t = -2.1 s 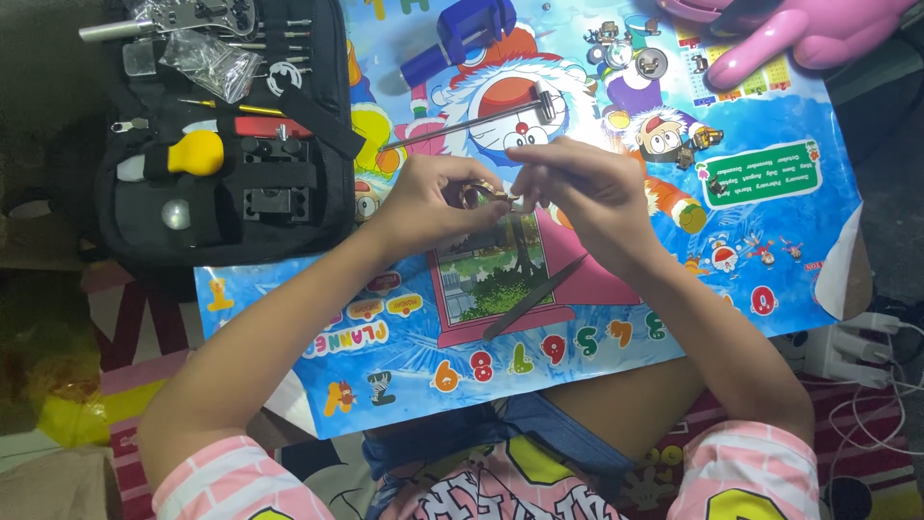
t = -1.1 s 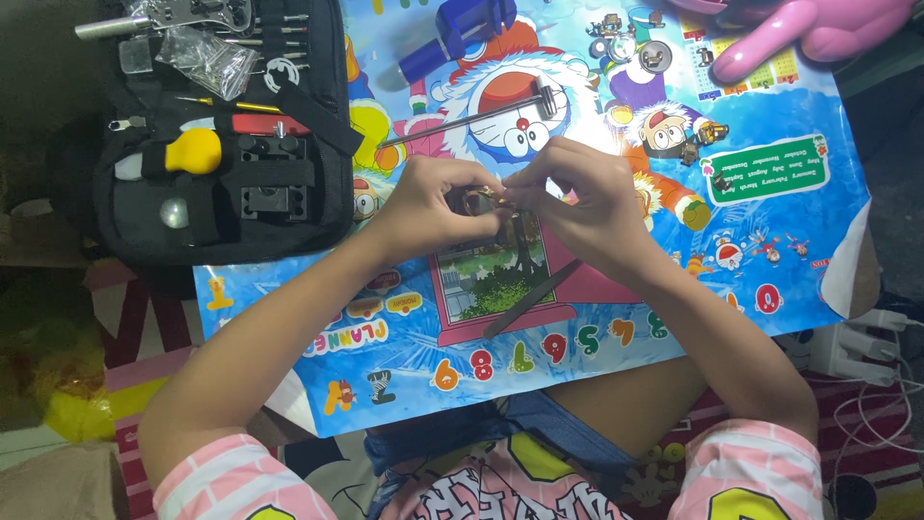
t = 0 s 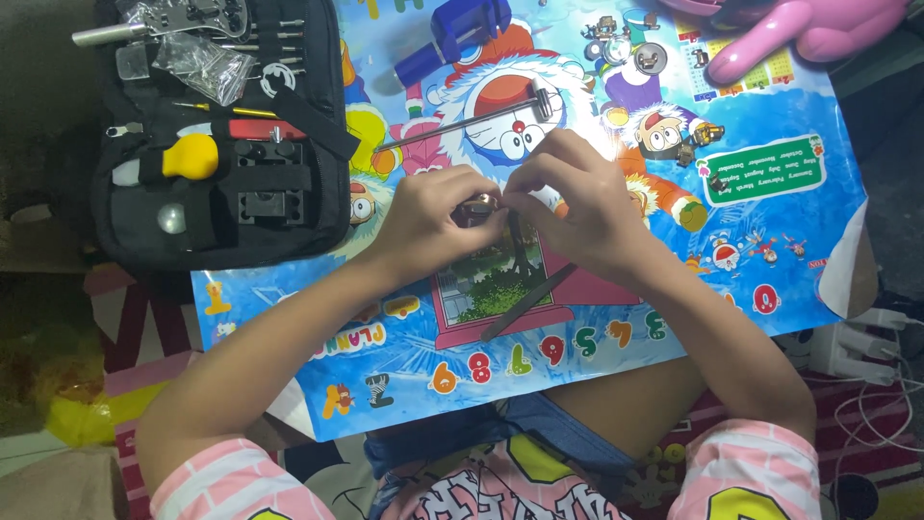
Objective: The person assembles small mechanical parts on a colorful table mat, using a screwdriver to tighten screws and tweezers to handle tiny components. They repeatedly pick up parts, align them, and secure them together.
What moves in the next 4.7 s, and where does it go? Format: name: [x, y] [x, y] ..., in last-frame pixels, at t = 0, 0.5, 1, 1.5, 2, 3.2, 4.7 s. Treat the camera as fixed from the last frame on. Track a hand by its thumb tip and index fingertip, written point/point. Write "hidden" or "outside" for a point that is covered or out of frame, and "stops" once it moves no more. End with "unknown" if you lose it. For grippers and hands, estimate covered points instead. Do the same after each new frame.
small metal wristwatch: [479, 205] [477, 208] [474, 197] [469, 197] [466, 184] [493, 182] [491, 188]
left hand: [512, 213]/[501, 202] [509, 211]/[495, 202] [501, 214]/[496, 199] [498, 216]/[494, 202] [492, 204]/[496, 187] [479, 178]/[495, 181] [483, 186]/[494, 189]
right hand: [511, 191]/[508, 186] [502, 184]/[505, 191] [501, 178]/[510, 179] [497, 188]/[496, 191] [491, 190]/[492, 176] [505, 198]/[500, 166] [501, 202]/[499, 175]

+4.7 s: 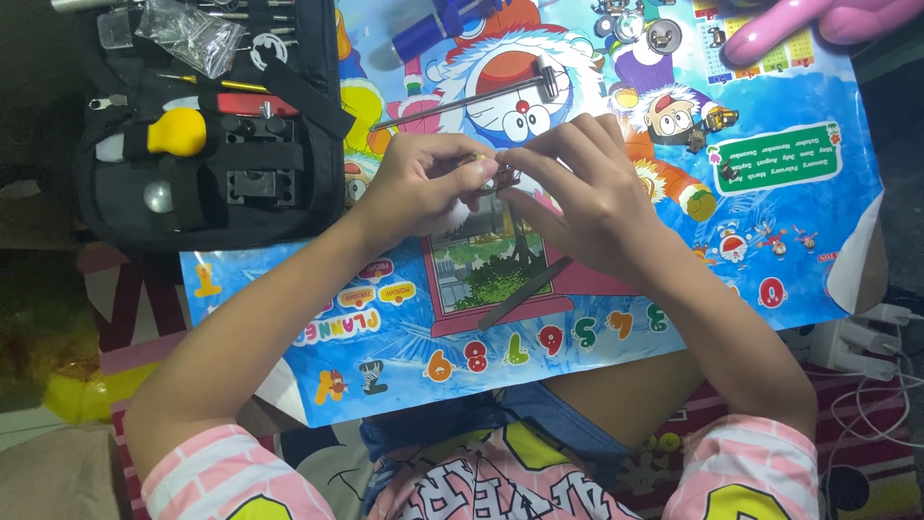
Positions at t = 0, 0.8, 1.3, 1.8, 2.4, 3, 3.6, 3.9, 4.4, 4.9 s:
small metal wristwatch: [495, 175] [497, 177] [499, 177] [466, 143] [450, 156] [462, 150] [450, 141] stops
small watchmaker's hammer: [465, 101] [465, 101] [465, 101] [465, 101] [465, 101] [465, 101] [474, 96] [547, 53] [586, 72] [545, 154]
dark metal tweezers: [525, 292] [525, 292] [525, 292] [525, 292] [496, 313] [514, 320] stops
left hand: [487, 172]/[499, 176] [484, 176]/[498, 178] [485, 176]/[498, 177] [475, 153]/[483, 143] [471, 166]/[466, 157] [481, 165]/[475, 147] [476, 155]/[468, 136] stops
right hand: [505, 190]/[504, 162] [524, 190]/[521, 154] [554, 158]/[540, 159] [531, 286]/[558, 269] [528, 297]/[513, 279] [556, 134]/[543, 107] [520, 53]/[519, 62] [614, 6]/outside [615, 30]/outside [554, 107]/[570, 96]

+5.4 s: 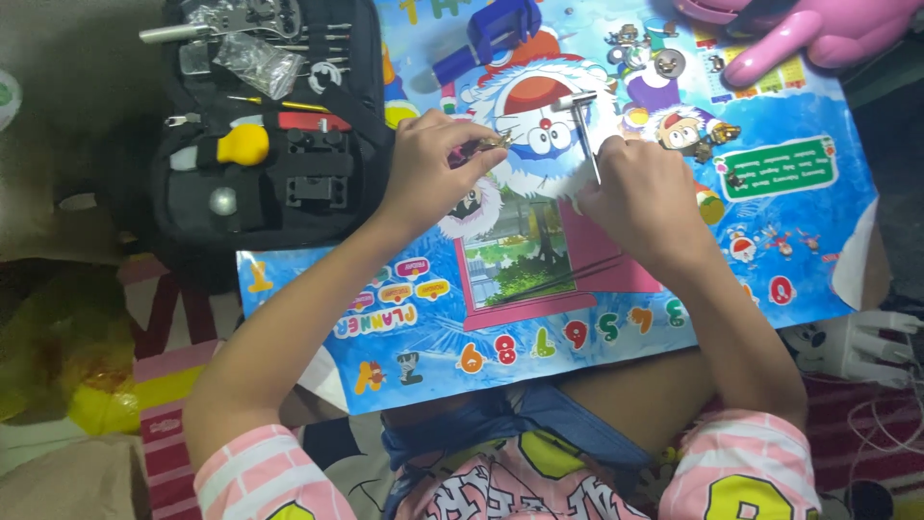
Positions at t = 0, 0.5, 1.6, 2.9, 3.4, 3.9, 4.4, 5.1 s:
small metal wristwatch: [479, 146] [480, 158] [465, 156] stops
small watchmaker's hammer: [593, 168] [601, 133] [561, 171] [564, 162] [559, 168] [554, 182] stops
left hand: [502, 153]/[496, 142] [501, 159]/[494, 150] [490, 157]/[478, 153] [489, 160]/[479, 152] [491, 160]/[479, 153] stops
right hand: [596, 184]/[614, 173] [589, 152]/[599, 145] [566, 176]/[547, 166] [577, 168]/[552, 141] [566, 175]/[542, 147] [560, 184]/[532, 161] stops

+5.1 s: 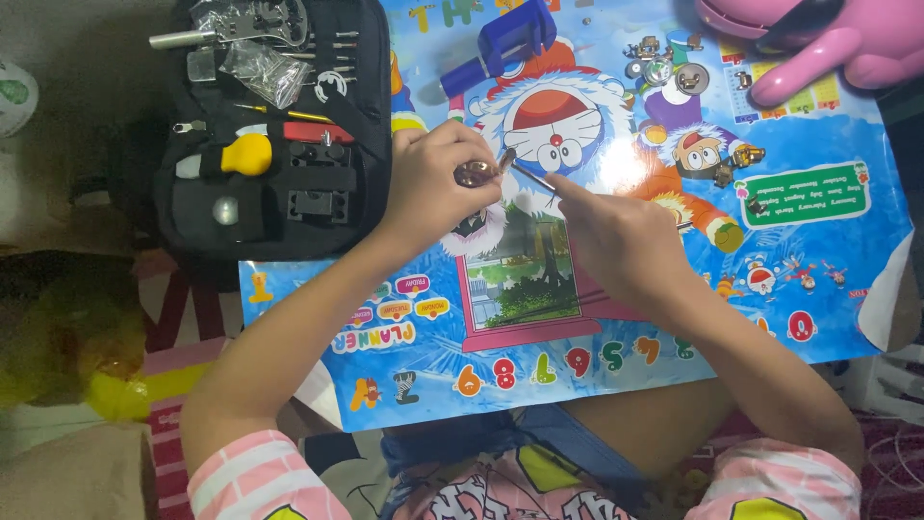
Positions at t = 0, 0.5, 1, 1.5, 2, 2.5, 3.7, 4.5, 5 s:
small metal wristwatch: [475, 173] [476, 174] [479, 174] [507, 203] [521, 211] [536, 205] [511, 176] [481, 162] [476, 170]
small watchmaker's hammer: [566, 198] [577, 187] [635, 141] [618, 148] [632, 157] [632, 157] [622, 152] [623, 142] [585, 180]
left hand: [504, 180]/[494, 173] [502, 180]/[492, 172] [504, 175]/[497, 169] [529, 222]/[524, 209] [534, 231]/[525, 219] [540, 217]/[527, 217] [528, 180]/[529, 169] [506, 163]/[488, 153] [503, 174]/[489, 162]
right hand: [577, 204]/[549, 176] [586, 193]/[559, 163] [643, 148]/[632, 124] [589, 164]/[563, 159] [539, 220]/[533, 200] [547, 211]/[544, 211] [607, 152]/[597, 134] [639, 150]/[625, 137] [590, 177]/[569, 169]

